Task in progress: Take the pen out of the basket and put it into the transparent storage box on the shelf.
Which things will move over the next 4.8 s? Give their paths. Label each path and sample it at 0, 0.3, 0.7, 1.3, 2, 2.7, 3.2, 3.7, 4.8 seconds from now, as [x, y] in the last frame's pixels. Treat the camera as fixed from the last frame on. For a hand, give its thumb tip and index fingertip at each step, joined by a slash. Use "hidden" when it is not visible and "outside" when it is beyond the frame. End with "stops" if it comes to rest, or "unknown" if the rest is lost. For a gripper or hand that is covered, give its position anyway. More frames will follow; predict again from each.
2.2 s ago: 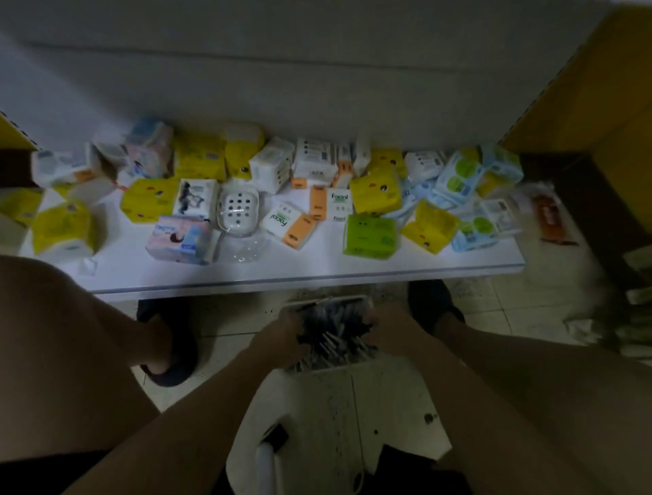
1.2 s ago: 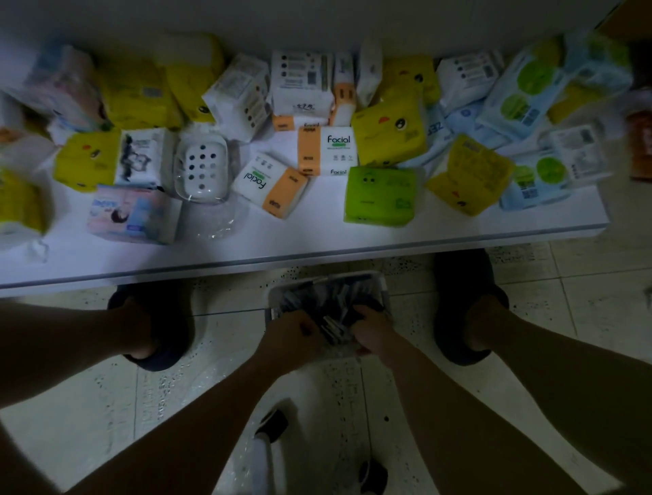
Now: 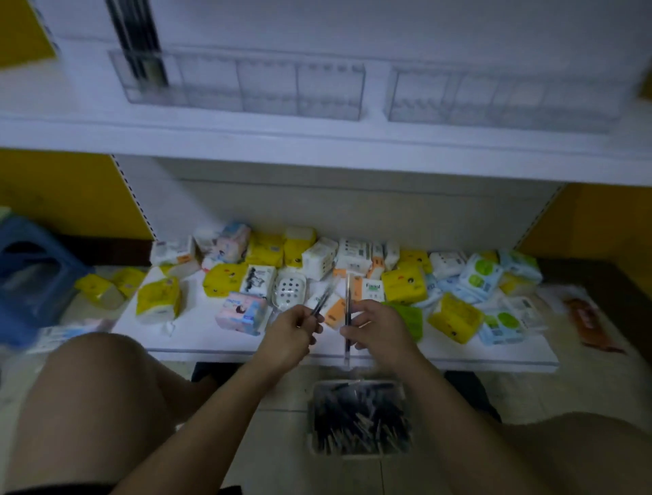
black pen with clear cap: [320, 304] [305, 244] [227, 117] outside outside [172, 33] [177, 45] hidden hidden
black pen with clear cap: [347, 318] [327, 265] [259, 134] [212, 10] [201, 9] [194, 52] [194, 53] hidden hidden
left hand: [311, 315]/[321, 322] [285, 268]/[295, 258] [198, 129]/[203, 119] outside outside outside outside outside [349, 387]/[348, 380]
right hand: [341, 330]/[347, 316] [307, 283]/[323, 273] [213, 125]/[213, 117] outside outside outside [178, 39]/outside outside [387, 387]/[392, 379]

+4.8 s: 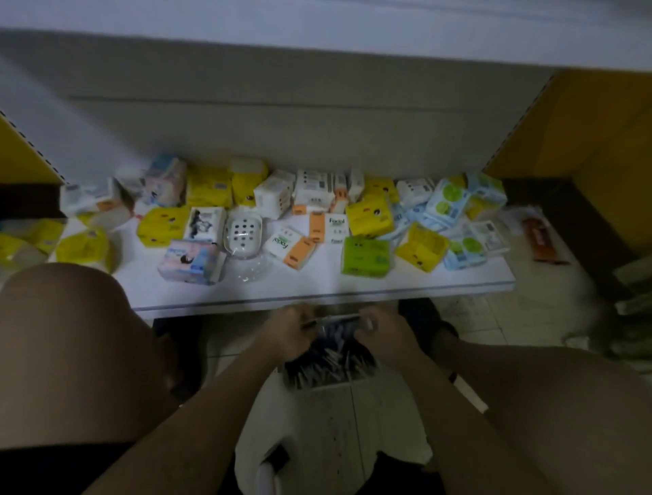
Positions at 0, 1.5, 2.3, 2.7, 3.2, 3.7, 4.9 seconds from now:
black pen with clear cap: hidden hidden hidden hidden [282, 265] [271, 174] hidden
black pen with clear cap: hidden hidden hidden hidden [332, 272] [332, 159] outside
left hand: [314, 332]/[313, 325] [313, 372]/[313, 367] [309, 353]/[306, 351] [310, 332]/[306, 335] [287, 256]/[288, 266] [275, 147]/[277, 138] unknown
right hand: [354, 327]/[359, 318] [321, 367]/[326, 372] [350, 352]/[355, 357] [346, 330]/[356, 334] [339, 290]/[333, 292] [331, 174]/[308, 185] unknown

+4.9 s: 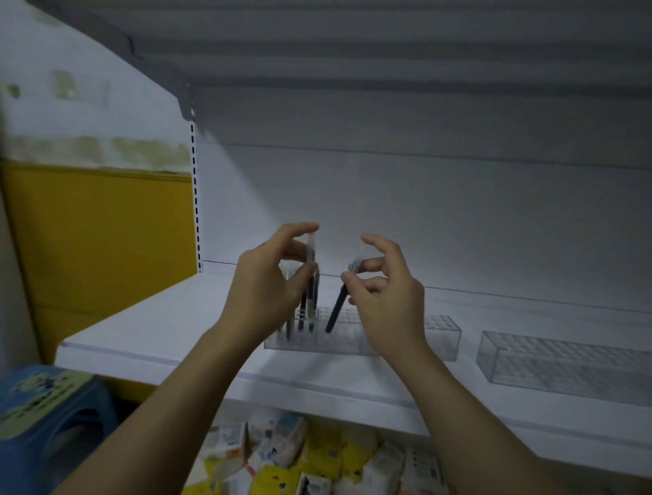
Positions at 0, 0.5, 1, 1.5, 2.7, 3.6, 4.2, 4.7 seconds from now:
black pen with clear cap: [311, 278] [304, 280] [303, 296] stops
black pen with clear cap: [341, 297] [325, 282] [313, 299] stops
left hand: [318, 265]/[315, 223] [310, 262]/[309, 226] [307, 273]/[308, 243] [306, 275]/[305, 248] outside outside outside outside
right hand: [346, 269]/[362, 233] [327, 259]/[341, 231] [315, 283]/[308, 247] [317, 310]/[331, 254] outside outside outside outside

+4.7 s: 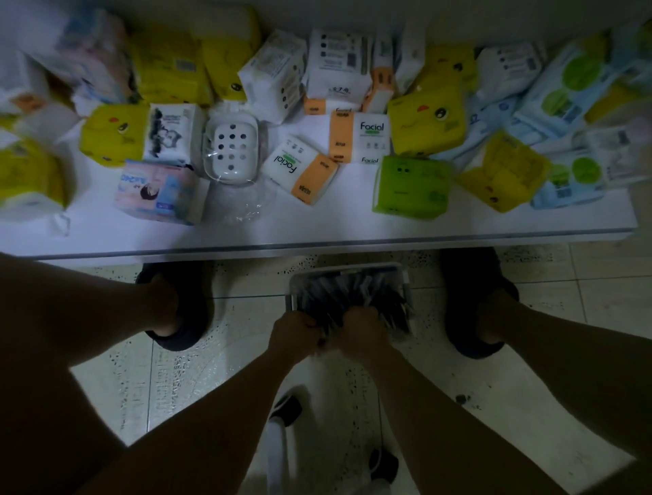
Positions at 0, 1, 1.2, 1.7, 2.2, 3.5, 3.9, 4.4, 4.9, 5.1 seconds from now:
black pen with clear cap: hidden [298, 270] [269, 241] hidden hidden hidden hidden hidden hidden hidden
black pen with clear cap: hidden [373, 270] [354, 257] hidden hidden hidden hidden hidden hidden hidden
left hand: [319, 330]/[316, 334] [324, 346]/[261, 151] [278, 357]/[232, 40] unknown
right hand: [334, 330]/[343, 327] [350, 298]/[397, 193] unknown

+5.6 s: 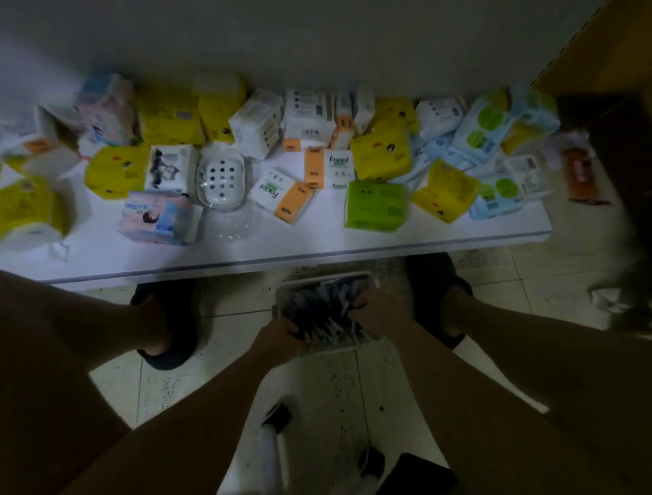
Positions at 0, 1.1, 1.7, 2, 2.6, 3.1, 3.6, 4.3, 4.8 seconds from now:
black pen with clear cap: hidden hidden hidden [309, 303] [286, 228] outside hidden hidden hidden
black pen with clear cap: hidden hidden hidden [355, 295] [324, 257] outside hidden hidden hidden
left hand: [306, 346]/[298, 338] [320, 351]/[313, 346] [306, 333]/[299, 331] [304, 332]/[319, 323] [265, 248]/[290, 256] unknown
right hand: [356, 308]/[360, 315] [324, 327]/[340, 314] [352, 324]/[355, 326] [348, 316]/[348, 319] [309, 266]/[317, 229] unknown

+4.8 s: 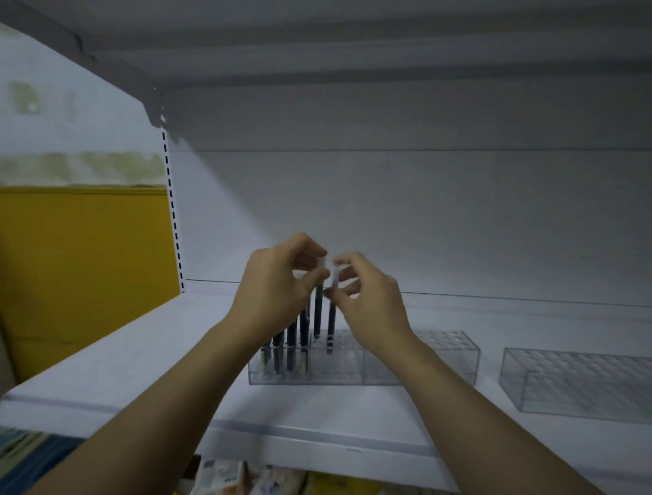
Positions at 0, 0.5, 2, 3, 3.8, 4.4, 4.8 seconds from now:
black pen with clear cap: [319, 299] [315, 311] [334, 346] hidden hidden hidden hidden
black pen with clear cap: [332, 309] [329, 315] [346, 344] hidden hidden hidden hidden
left hand: [328, 268]/[325, 256] [318, 266]/[313, 253] outside outside outside outside outside
right hand: [326, 282]/[329, 257] [341, 317]/[322, 258] outside outside outside outside outside

